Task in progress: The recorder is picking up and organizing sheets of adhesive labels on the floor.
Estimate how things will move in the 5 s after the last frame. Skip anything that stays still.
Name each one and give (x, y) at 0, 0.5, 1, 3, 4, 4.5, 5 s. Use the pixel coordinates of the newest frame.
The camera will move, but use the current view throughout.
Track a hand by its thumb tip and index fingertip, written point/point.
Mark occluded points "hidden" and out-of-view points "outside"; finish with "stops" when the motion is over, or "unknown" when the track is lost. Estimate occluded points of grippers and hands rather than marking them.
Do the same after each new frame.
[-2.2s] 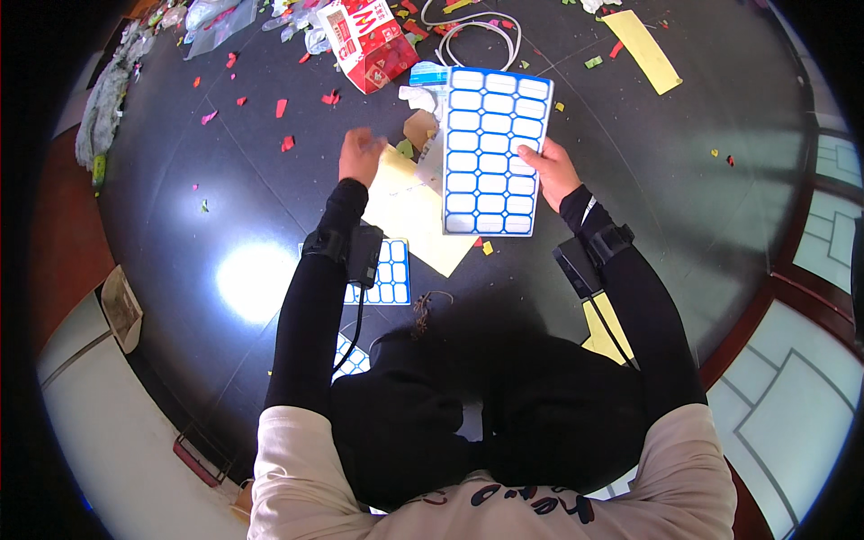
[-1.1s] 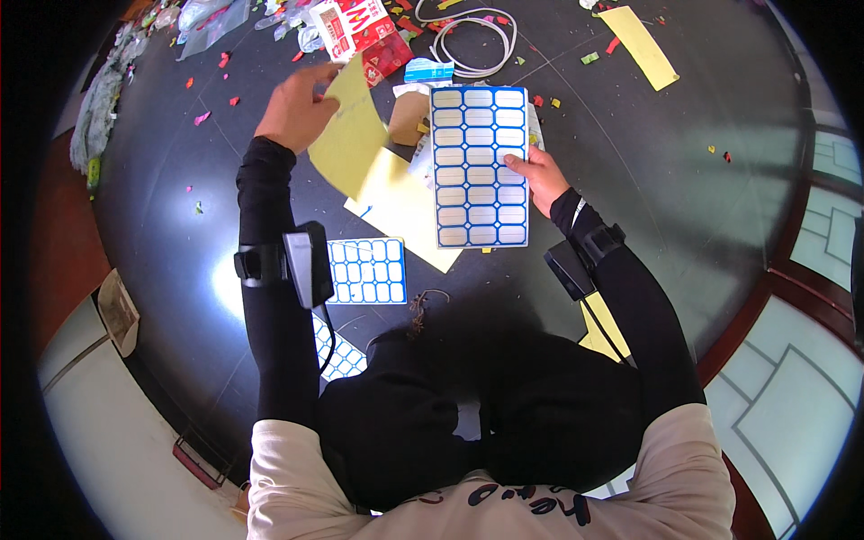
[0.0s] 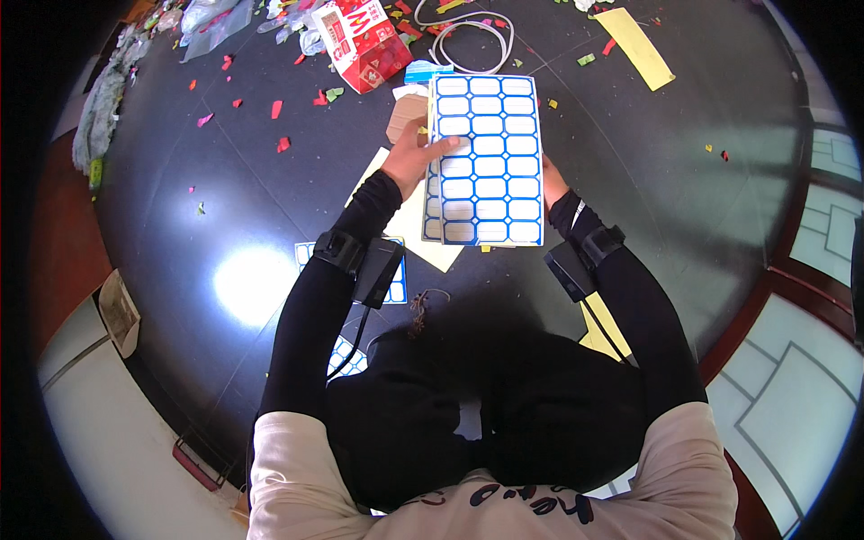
stack of blue-and-white label sheets: (481, 165) (476, 166) (474, 162) (462, 152) (413, 133) (419, 139) (427, 148)
yellow-backed label sheet with a crooked label: (409, 223) (409, 223) (409, 223) (409, 223) (409, 223) (461, 238) (505, 139)
left hand: (458, 137)/(434, 124) (450, 154)/(449, 126) (447, 144)/(438, 110) (435, 135)/(446, 128) (387, 132)/(392, 127) (398, 137)/(398, 128) (410, 139)/(414, 131)
right hand: (516, 151)/(505, 149) (531, 133)/(494, 136) (505, 152)/(498, 131) (504, 174)/(493, 159) (489, 230)/(501, 213) (503, 210)/(507, 203) (562, 109)/(570, 110)

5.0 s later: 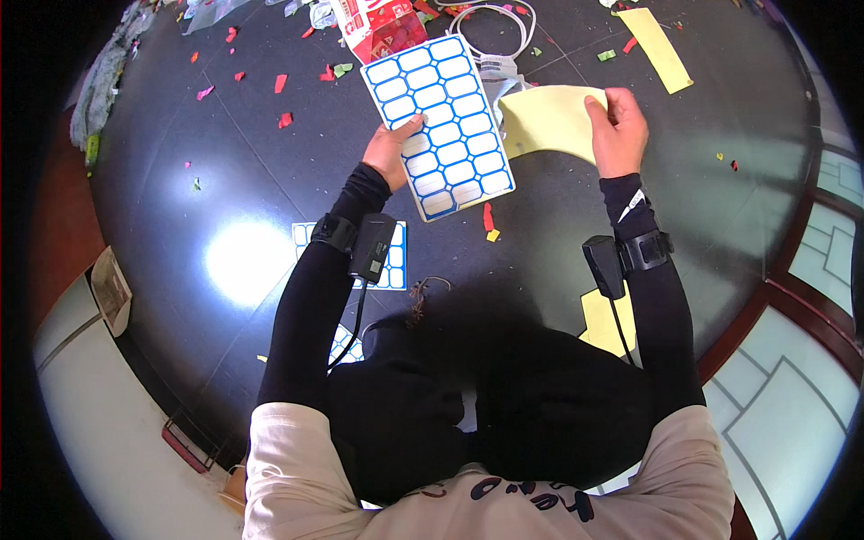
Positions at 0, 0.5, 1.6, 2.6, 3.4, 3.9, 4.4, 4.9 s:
stack of blue-and-white label sheets: (439, 128) (443, 139) (453, 138) (461, 150) (463, 150) (475, 149) stops
yellow-backed label sheet with a crooked label: (551, 121) (414, 43) (431, 150) (443, 154) hidden hidden hidden hidden
blue-and-white label sheet: (350, 255) (350, 255) (350, 255) (350, 255) (350, 255) (350, 255) (350, 255) (385, 248)
left hand: (421, 118)/(425, 109) (426, 121)/(432, 114) (417, 117)/(441, 113) (443, 139)/(448, 123) (442, 136)/(450, 125) (405, 227)/(407, 202) (387, 233)/(399, 219) (386, 220)/(389, 206)
right hand: (586, 100)/(594, 102) (537, 100)/(542, 90) (442, 233)/(438, 215) (506, 140)/(503, 142) (498, 152)/(493, 135) stops

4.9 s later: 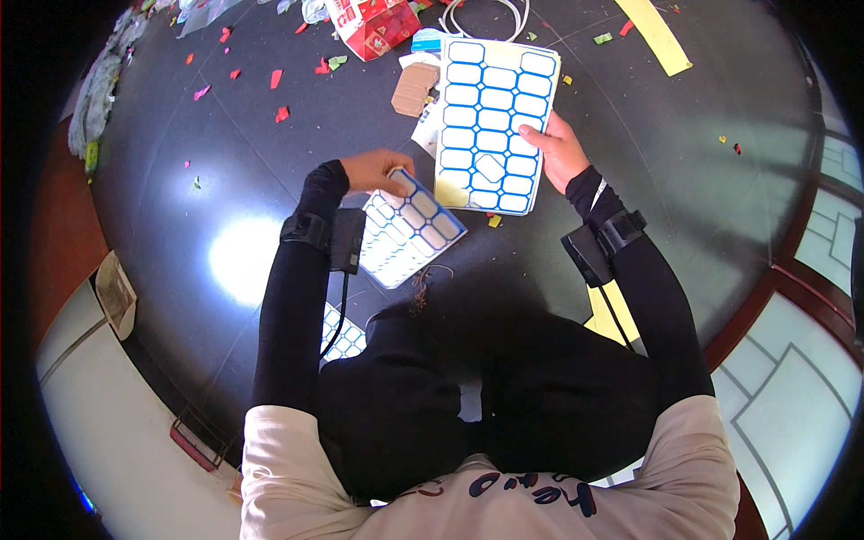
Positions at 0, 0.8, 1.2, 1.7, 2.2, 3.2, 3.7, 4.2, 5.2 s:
stack of blue-and-white label sheets: (495, 127) (479, 141) (476, 143) (478, 147) (477, 140) (481, 156) (481, 159) (483, 159) (493, 153)
blue-and-white label sheet: (405, 229) (469, 145) (475, 145) (483, 143) (481, 136) hidden hidden hidden hidden
left hand: (405, 201)/(406, 187) (425, 80)/(418, 69) (438, 91)/(437, 73) (435, 90)/(431, 65) (436, 86)/(430, 62) (425, 93)/(443, 85) (464, 148)/(471, 134) (467, 155)/(475, 138) (475, 150)/(488, 134)
right hand: (522, 128)/(516, 110) (513, 144)/(503, 119) (513, 141)/(500, 114) (531, 121)/(502, 119) (516, 138)/(499, 131) (513, 149)/(498, 141) (510, 155)/(497, 145) (599, 167)/(593, 165) (574, 279)/(592, 269)

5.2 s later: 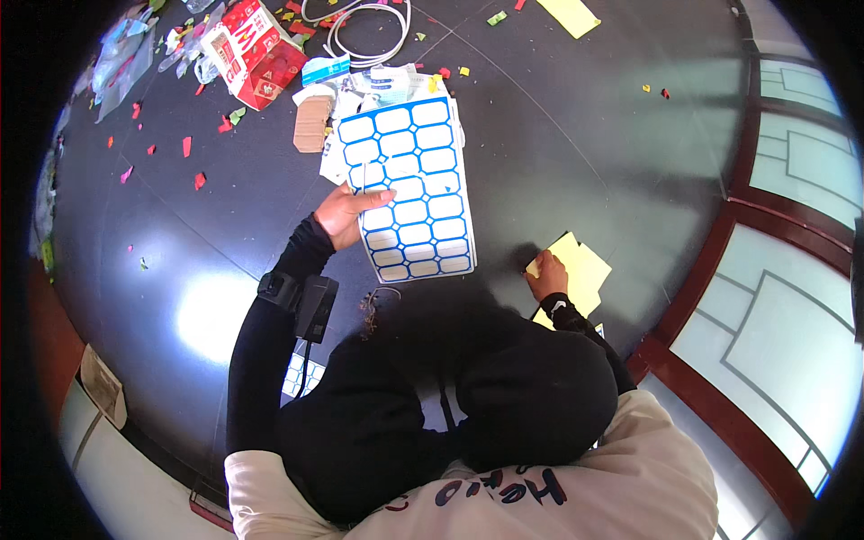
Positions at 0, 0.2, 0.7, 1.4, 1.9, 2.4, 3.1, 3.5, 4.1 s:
stack of blue-and-white label sheets: (410, 190) (413, 190) (403, 180) (465, 324) (503, 373) (492, 316) (489, 296) (475, 287) (479, 288)
yellow-backed label sheet: (571, 274) (575, 274) (548, 300) (476, 388) (511, 439) (519, 369) hidden hidden hidden
left hand: (391, 194)/(402, 169) (396, 196)/(406, 169) (387, 187)/(399, 155) (471, 251)/(486, 288) (512, 366)/(526, 341) (487, 309)/(501, 294) (487, 308)/(500, 280) (465, 295)/(476, 267) (466, 292)/(481, 269)
right hand: (525, 273)/(540, 259) (537, 269)/(541, 260) (592, 292)/(589, 278) (573, 332)/(582, 316) (597, 387)/(617, 372) (505, 346)/(513, 322) (500, 323)/(505, 293) (505, 279)/(516, 278) (532, 301)/(516, 291)

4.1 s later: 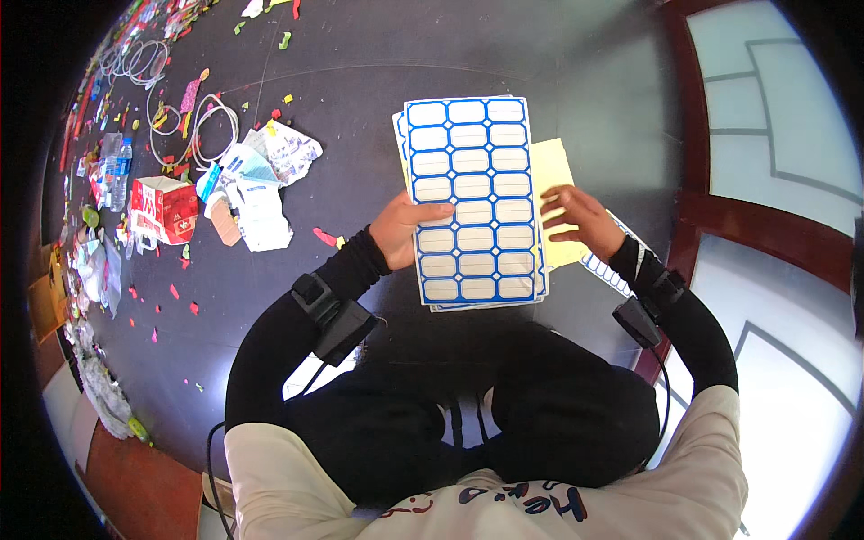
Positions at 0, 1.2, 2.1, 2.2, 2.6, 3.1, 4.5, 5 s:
stack of blue-and-white label sheets: (473, 202) (458, 179) (447, 190) (445, 190) (459, 197) (442, 186) (423, 152) (428, 166)
left hand: (452, 211)/(467, 184) (442, 194)/(430, 148) (387, 123)/(386, 99) (389, 123)/(387, 100) (432, 143)/(429, 113) (403, 134)/(393, 88) (402, 145)/(404, 122) unknown
right hand: (560, 194)/(544, 200) (511, 225)/(503, 179) (499, 209)/(485, 184) (497, 207)/(484, 186) (500, 162)/(490, 149) (491, 204)/(477, 187) (510, 222)/(516, 220) (528, 226)/(550, 203)

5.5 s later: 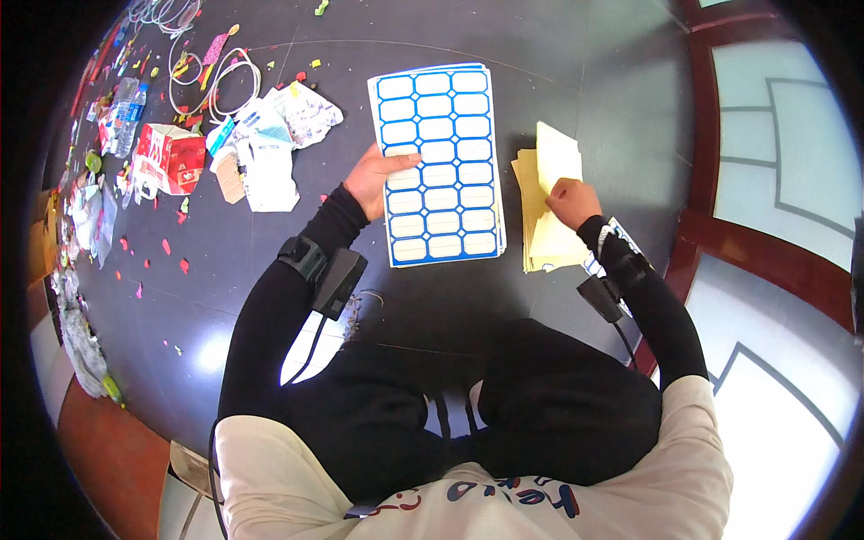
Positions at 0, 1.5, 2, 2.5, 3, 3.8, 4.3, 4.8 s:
stack of blue-and-white label sheets: (437, 165) (449, 184) (452, 186) (458, 191) (462, 190) (466, 198) (412, 161) (432, 187)
partly used yellow-backed label sheet: (559, 175) (384, 160) (354, 124) (312, 74) hidden hidden hidden hidden
left hand: (418, 158)/(426, 136) (427, 161)/(439, 147) (435, 167)/(445, 144) (440, 173)/(453, 148) (443, 160)/(460, 146) (452, 159)/(472, 158) (396, 153)/(409, 133) (413, 175)/(429, 152)
right hand: (551, 197)/(555, 198) (491, 159)/(496, 153) (493, 151)/(507, 120) (508, 116)/(516, 87) (528, 89)/(519, 91) (524, 87)/(513, 81) (533, 128)/(533, 131) (513, 185)/(537, 163)

